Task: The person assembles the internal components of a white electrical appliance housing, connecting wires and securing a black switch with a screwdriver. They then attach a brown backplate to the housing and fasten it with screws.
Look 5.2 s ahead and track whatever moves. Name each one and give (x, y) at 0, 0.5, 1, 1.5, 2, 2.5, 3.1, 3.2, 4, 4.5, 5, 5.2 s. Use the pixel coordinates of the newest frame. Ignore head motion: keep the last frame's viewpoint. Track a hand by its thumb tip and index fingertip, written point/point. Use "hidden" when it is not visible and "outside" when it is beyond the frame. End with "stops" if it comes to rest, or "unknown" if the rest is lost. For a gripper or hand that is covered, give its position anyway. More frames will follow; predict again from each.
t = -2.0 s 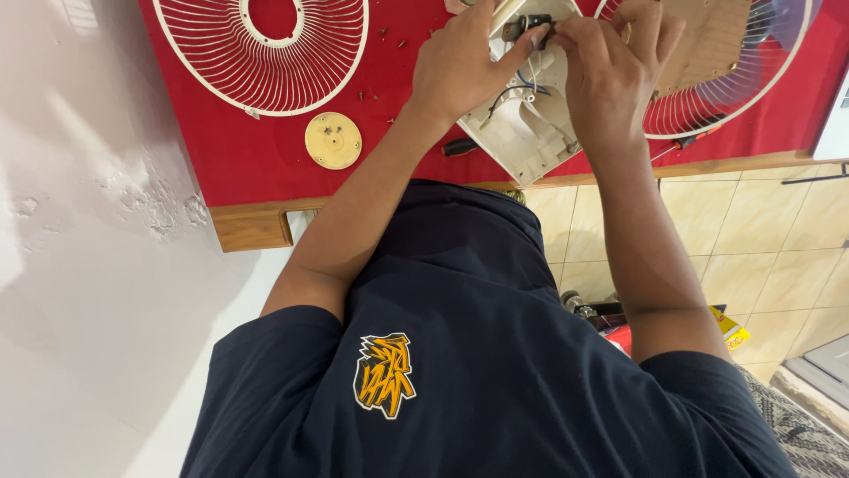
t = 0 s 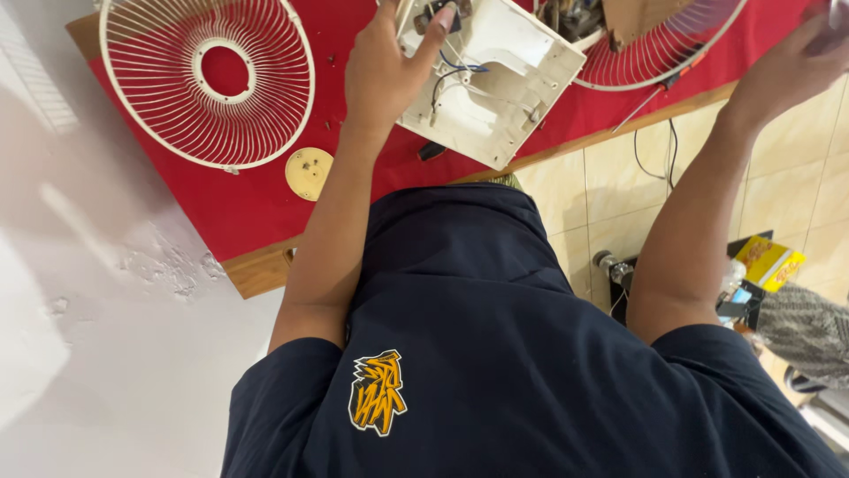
white plastic appliance housing: (484, 73) (493, 75) (491, 69) (490, 63) (483, 57) (476, 59) stops
black and orange screwdriver: (432, 150) (432, 150) (432, 150) (439, 154) (601, 169) (607, 10) (588, 4) (588, 4) (577, 10) (512, 30) (512, 34) (509, 26)
black switch with wires: (442, 16) (450, 14) (449, 12) (447, 4) outside (444, 1) stops
left hand: (449, 16)/outside (456, 17)/(423, 0) (447, 12)/(417, 20) (447, 6)/(417, 6) (443, 0)/outside (451, 5)/outside (450, 6)/outside (449, 8)/outside (451, 8)/outside (452, 8)/outside (451, 8)/outside (450, 8)/outside
right hand: (779, 22)/(817, 8) (677, 53)/(697, 55) (601, 120)/(602, 121) (445, 157)/(430, 138) (575, 184)/(596, 145) (609, 16)/outside (590, 10)/outside (591, 10)/outside (576, 14)/outside (520, 45)/(488, 11) (492, 81)/(516, 50) (491, 82)/(516, 50)

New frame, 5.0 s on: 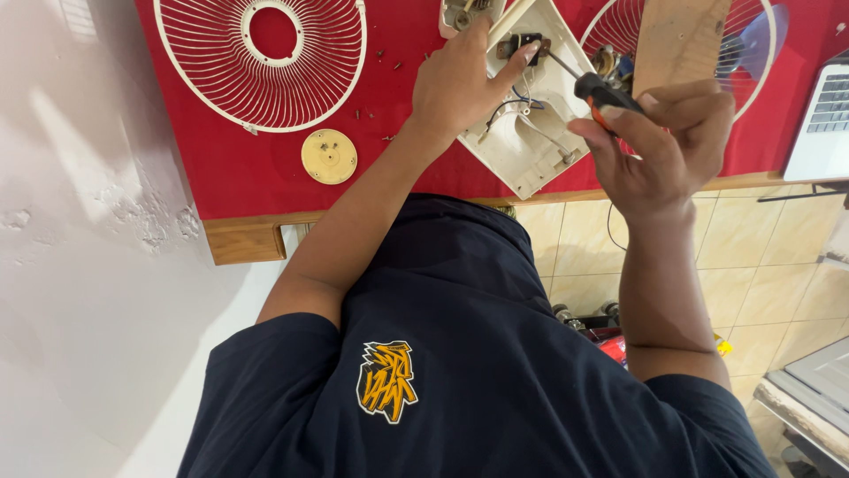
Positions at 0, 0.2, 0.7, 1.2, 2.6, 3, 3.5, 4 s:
black and orange screwdriver: (597, 92) (599, 84) (599, 93) (593, 109) (593, 109) (612, 96) (598, 101) (591, 101)
right hand: (573, 127)/(613, 107) (575, 127)/(612, 107) (603, 129)/(627, 114) (580, 149)/(613, 147) (588, 144)/(606, 137) (597, 138)/(629, 129) (587, 132)/(613, 129) (573, 134)/(607, 138)

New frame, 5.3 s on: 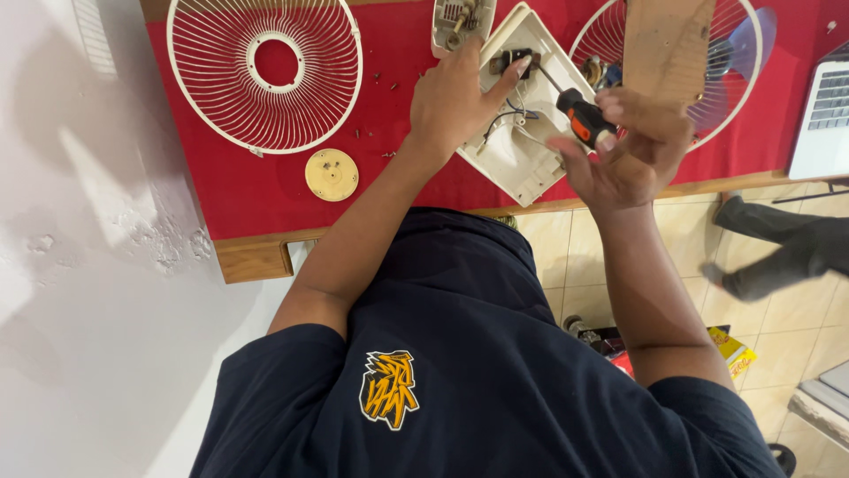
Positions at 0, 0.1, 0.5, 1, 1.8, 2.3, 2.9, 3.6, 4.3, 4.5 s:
black and orange screwdriver: (578, 112) (581, 107) (583, 103) (589, 91) (592, 95) (581, 101) (579, 89) (586, 97) (572, 93) (572, 91)
right hand: (557, 139)/(605, 141) (566, 135)/(611, 137) (565, 136)/(610, 132) (583, 119)/(620, 114) (567, 115)/(639, 103) (568, 112)/(620, 113) (565, 110)/(611, 93) (573, 120)/(637, 114) (552, 113)/(599, 107) (543, 116)/(593, 106)

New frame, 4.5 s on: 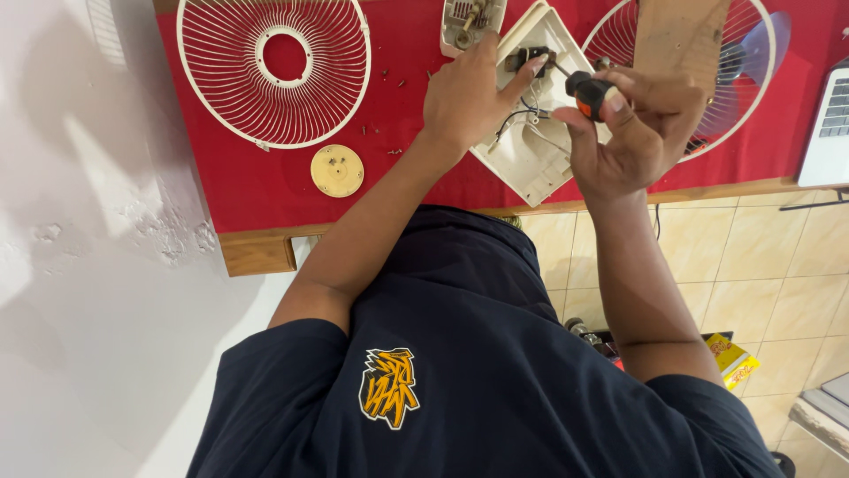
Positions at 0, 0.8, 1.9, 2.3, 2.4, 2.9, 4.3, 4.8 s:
white plastic appliance housing: (541, 105) (535, 104) (536, 101) (535, 100) (535, 101) (535, 100) (521, 107) (514, 106)
black and orange screwdriver: (586, 90) (582, 89) (582, 85) (594, 80) (590, 83) (596, 87) (581, 47) (575, 45)
black switch with wires: (533, 60) (517, 54) (516, 53) (516, 52) (517, 53) (513, 51) (512, 58) (510, 59)
left hand: (543, 66)/(495, 54) (526, 61)/(485, 50) (527, 61)/(481, 49) (528, 61)/(480, 58) (528, 61)/(480, 59) (524, 57)/(477, 50) (521, 67)/(480, 56) (472, 47)/(468, 45)
right hand: (555, 115)/(608, 105) (569, 108)/(620, 108) (569, 113)/(626, 98) (581, 99)/(647, 76) (577, 110)/(642, 84) (586, 84)/(660, 100) (527, 79)/(562, 32) (525, 75)/(558, 40)

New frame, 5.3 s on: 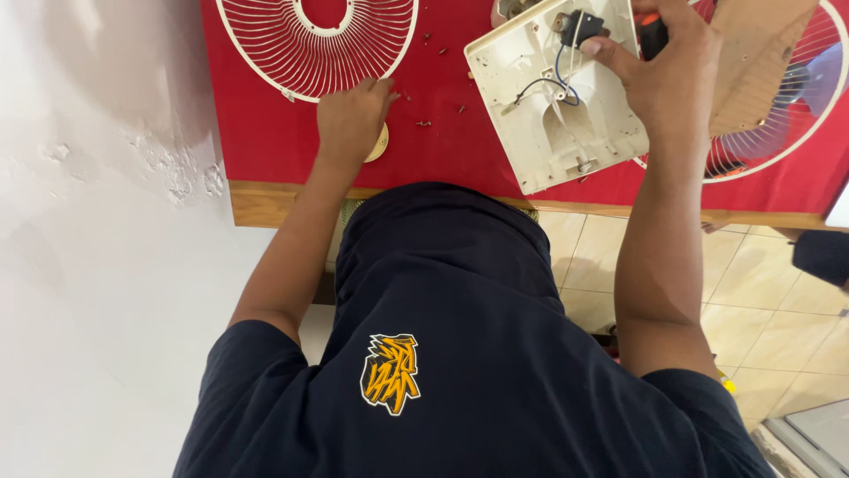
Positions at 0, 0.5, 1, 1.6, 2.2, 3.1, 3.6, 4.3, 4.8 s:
black and orange screwdriver: (650, 36) (649, 46) (648, 45) (631, 51) stops
black switch with wires: (581, 29) (578, 40) (578, 38) (564, 49) (562, 44) (563, 36) stops
small metal screw: (397, 100) (398, 102) (440, 71) hidden hidden hidden hidden hidden hidden
left hand: (398, 94)/(389, 81) (387, 103)/(390, 93) (434, 80)/(433, 62) (546, 47)/(551, 35) (542, 53)/(542, 37) (534, 37)/(529, 26) (533, 20)/(533, 24) (552, 16)/(548, 16) (535, 20)/(540, 21)
right hand: (593, 52)/(630, 17) (591, 62)/(628, 34) (586, 57)/(625, 26) (570, 70)/(613, 32) (568, 66)/(614, 23) (573, 58)/(619, 23) (576, 56)/(621, 17) stops

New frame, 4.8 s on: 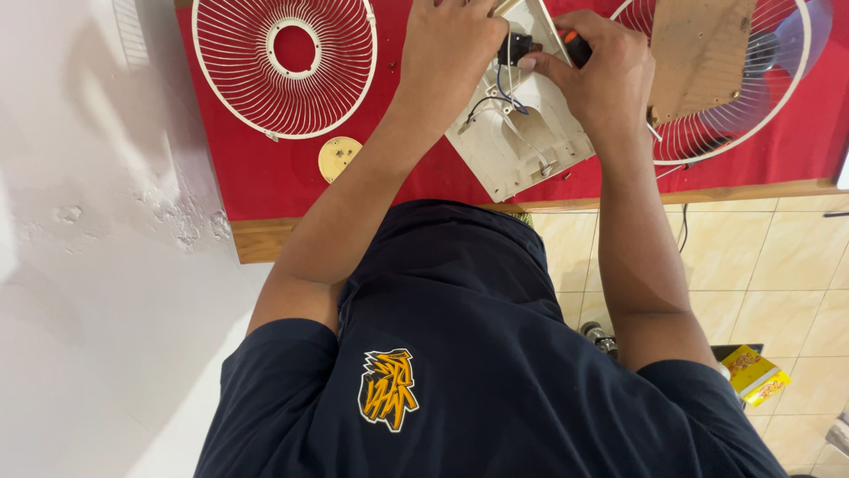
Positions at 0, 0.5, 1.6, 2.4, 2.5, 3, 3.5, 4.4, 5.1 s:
white plastic appliance housing: (524, 101) (524, 101) (530, 100) (538, 101) (540, 101) (546, 103) (544, 104) (547, 103) (542, 94)
black and orange screwdriver: (577, 49) (582, 50) (594, 48) (753, 55) (755, 77) (635, 90) (622, 89) (585, 92) (559, 74)
black switch with wires: (515, 49) (517, 51) (528, 48) (546, 56) (548, 56) (549, 56) (550, 57) (550, 54) (545, 49)
left hand: (482, 37)/(486, 37) (495, 44)/(503, 5) (500, 48)/(499, 38) (515, 86)/(517, 17) (517, 82)/(513, 21) (516, 80)/(506, 25) (514, 81)/(503, 35) (516, 80)/(502, 41) (517, 81)/(498, 41)
right hand: (529, 65)/(565, 23) (531, 67)/(562, 25) (539, 67)/(577, 25) (673, 66)/(726, 39) (693, 87)/(760, 61) (619, 86)/(684, 84) (603, 87)/(666, 81) (575, 91)/(611, 82) (559, 107)/(572, 62)

